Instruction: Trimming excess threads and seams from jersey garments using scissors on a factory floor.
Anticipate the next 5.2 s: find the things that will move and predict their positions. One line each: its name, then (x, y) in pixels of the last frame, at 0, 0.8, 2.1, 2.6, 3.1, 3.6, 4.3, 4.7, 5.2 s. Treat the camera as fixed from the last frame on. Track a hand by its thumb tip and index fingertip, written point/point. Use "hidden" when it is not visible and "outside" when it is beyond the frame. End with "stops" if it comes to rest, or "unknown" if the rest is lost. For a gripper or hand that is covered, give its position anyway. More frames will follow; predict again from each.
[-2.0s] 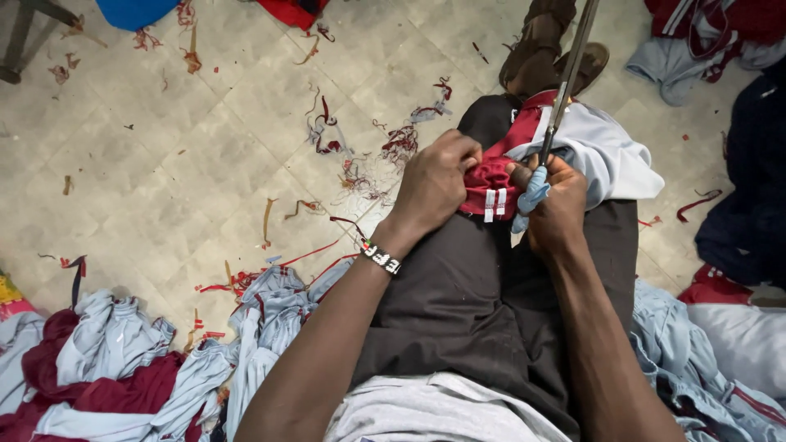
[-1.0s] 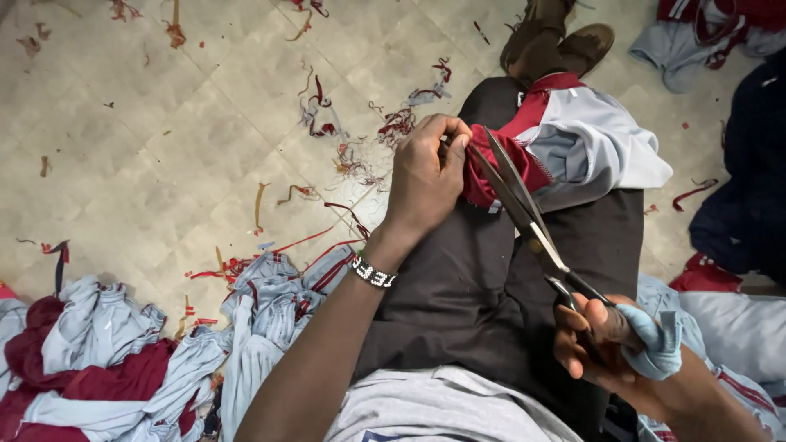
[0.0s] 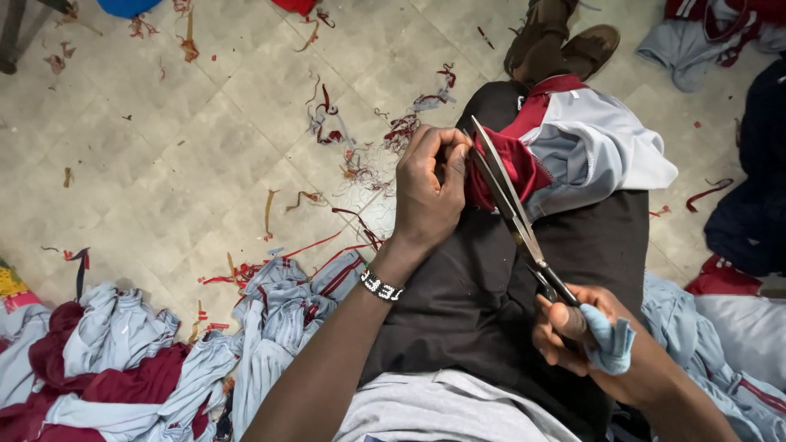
large scissors with blue cloth-wrapped handle: (529, 246) (520, 242) (545, 130) (541, 199) (528, 222) (517, 225) (505, 218) (513, 221) (509, 215)
red and pale blue jersey: (565, 147) (562, 147) (535, 123) (538, 126) (538, 129) stops
left hand: (464, 150)/(469, 147) (454, 145)/(466, 146) (439, 110)/(448, 102) (465, 178)/(452, 98) (472, 183)/(452, 83) (465, 186)/(450, 77) (465, 196)/(456, 84) (474, 177)/(482, 109) (477, 199)/(477, 137)
right hand: (556, 313)/(542, 311) (552, 313)/(549, 319) (492, 209)/(523, 208) (529, 277)/(556, 269) (516, 304)/(557, 296) (501, 308)/(542, 299) (479, 308)/(525, 293) (492, 307)/(526, 299) (478, 308)/(526, 284)

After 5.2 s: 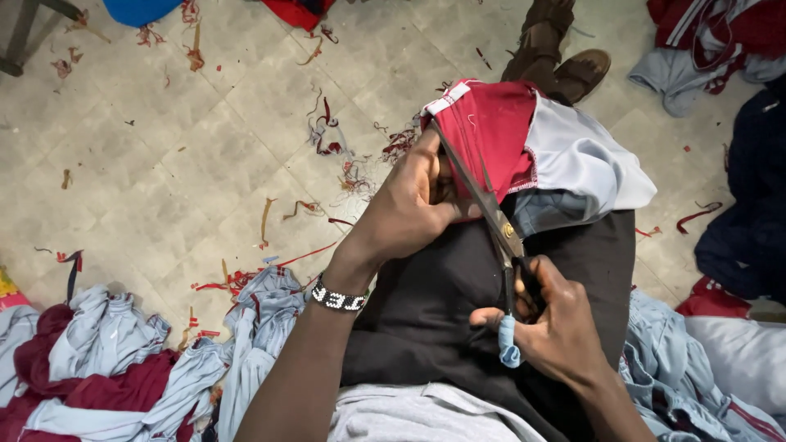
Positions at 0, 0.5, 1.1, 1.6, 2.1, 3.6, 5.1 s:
large scissors with blue cloth-wrapped handle: (505, 232) (516, 236) (522, 249) (524, 243) (528, 244) (531, 245) (521, 259)
red and pale blue jersey: (538, 152) (541, 156) (537, 153) (549, 160) (547, 158) (551, 161) (550, 166)
left hand: (474, 215)/(475, 155) (477, 183)/(484, 147) (475, 196)/(472, 129) (498, 223)/(504, 142) (486, 207)/(501, 145) (497, 230)/(502, 157) (483, 220)/(481, 180)
right hand: (472, 323)/(521, 301) (491, 320)/(530, 315) (499, 337)/(543, 331) (494, 335)/(540, 321) (500, 333)/(547, 322) (512, 327)/(554, 328) (502, 347)/(542, 344)

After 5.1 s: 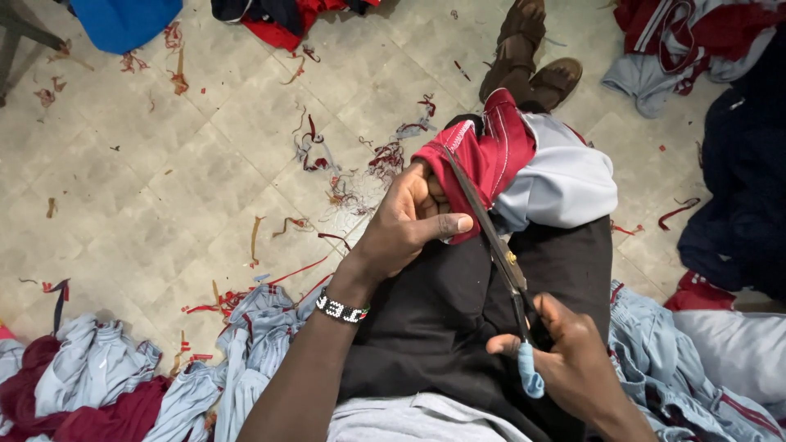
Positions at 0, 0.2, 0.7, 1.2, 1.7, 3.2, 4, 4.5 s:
large scissors with blue cloth-wrapped handle: (507, 260) (508, 258) (562, 226) outside (727, 267) (590, 142) outside (555, 145)
red and pale blue jersey: (526, 169) (531, 170) (559, 176) (649, 235) (574, 200) (563, 185) (619, 216) (531, 206)
left hand: (466, 224)/(462, 185) (465, 227)/(466, 177) (509, 262)/(512, 204) (562, 208)/(603, 137) (505, 181)/(546, 146) (547, 229)/(546, 204) (563, 181)/(570, 192) (436, 168)/(433, 163)
right hand: (493, 348)/(531, 343) (499, 346)/(518, 345) (529, 289)/(530, 273) (739, 321)/(753, 318) (697, 348)/(704, 329) (535, 204)/(565, 213) (756, 179)/(770, 188) (510, 213)/(534, 208)

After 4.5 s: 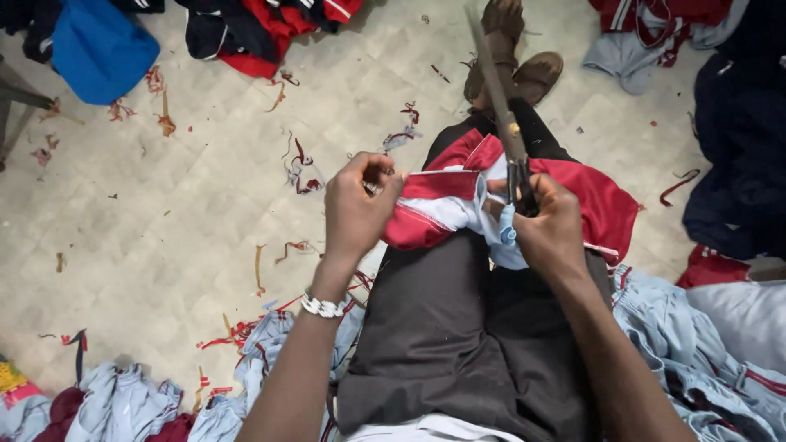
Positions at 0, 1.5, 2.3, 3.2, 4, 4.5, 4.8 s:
large scissors with blue cloth-wrapped handle: (512, 135) outside (496, 134) (553, 124) (514, 151) (452, 198) (451, 196)
red and pale blue jersey: (497, 196) (625, 108) (504, 167) (521, 178) (509, 178) stops
left hand: (400, 174)/(396, 170) (505, 123)/(516, 137) (453, 226)/(427, 206) (452, 136)/(435, 149) (430, 174)/(437, 129) (408, 177)/(407, 153) (419, 184)/(422, 183)
right hand: (480, 207)/(503, 198) (774, 110)/(771, 110) (499, 208)/(500, 192) (521, 179)/(529, 184) (487, 216)/(508, 213) (464, 235)/(472, 261) (463, 230)/(470, 259)

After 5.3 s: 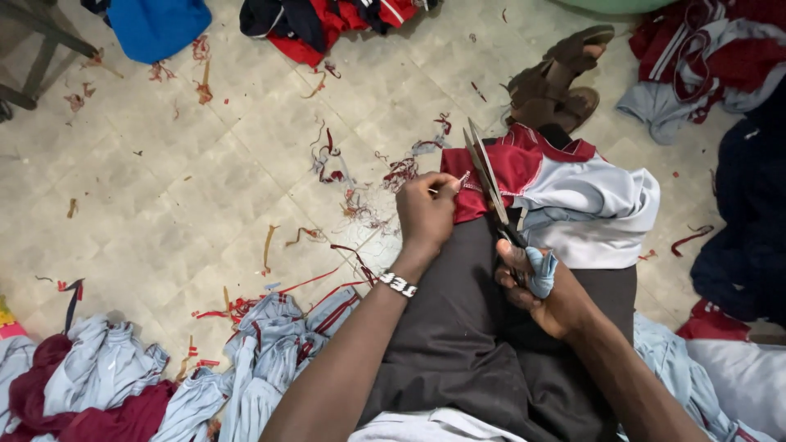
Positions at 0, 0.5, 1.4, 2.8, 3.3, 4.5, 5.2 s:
large scissors with blue cloth-wrapped handle: (496, 200) (513, 242) (513, 241) (503, 257) (520, 267) (502, 253) (509, 271)
left hand: (456, 185)/(458, 185) (440, 176)/(442, 171) (457, 198)/(452, 192) (441, 197)/(443, 193) (448, 191)/(446, 179) (442, 200)/(448, 194) (441, 195)/(447, 197)
right hand: (502, 238)/(508, 269) (546, 292)/(547, 313) (541, 284)/(555, 312) (540, 305)/(543, 327) (562, 310)/(560, 341) (528, 310)/(534, 325) (558, 310)/(554, 343)

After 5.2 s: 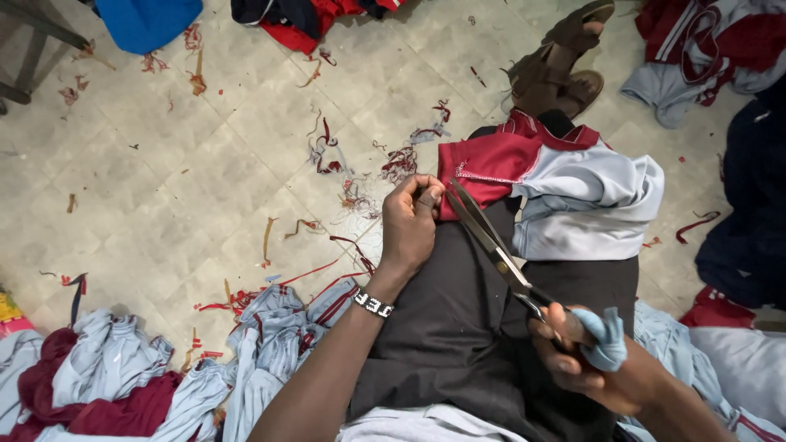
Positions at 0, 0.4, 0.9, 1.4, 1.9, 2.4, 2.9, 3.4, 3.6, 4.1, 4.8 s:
large scissors with blue cloth-wrapped handle: (508, 268) (517, 252) (522, 228) (512, 227) (498, 262) (491, 251) (493, 265) (487, 225) (518, 182) (551, 114) (584, 124)
red and pale blue jersey: (553, 183) (556, 183) (556, 183) (549, 182) (547, 186) (550, 187) (547, 187) (548, 184) (551, 179) (562, 176) (585, 182)
left hand: (438, 190)/(444, 192) (395, 182)/(400, 177) (433, 182)/(429, 160) (438, 169)/(447, 170) (444, 176)/(449, 167) (437, 171)/(442, 173) (438, 176)/(445, 181) (423, 160)/(417, 160) (459, 179)/(436, 185) (480, 182)/(475, 133) (523, 188)/(528, 158)
right hand: (559, 307)/(554, 341) (528, 312)/(536, 330) (516, 290)/(525, 303) (517, 292)/(522, 302) (530, 307)/(524, 339) (519, 294)/(515, 324) (520, 310)/(518, 341) (485, 287)/(501, 303) (478, 258)/(517, 259) (506, 191)/(523, 185) (528, 173)/(542, 185)

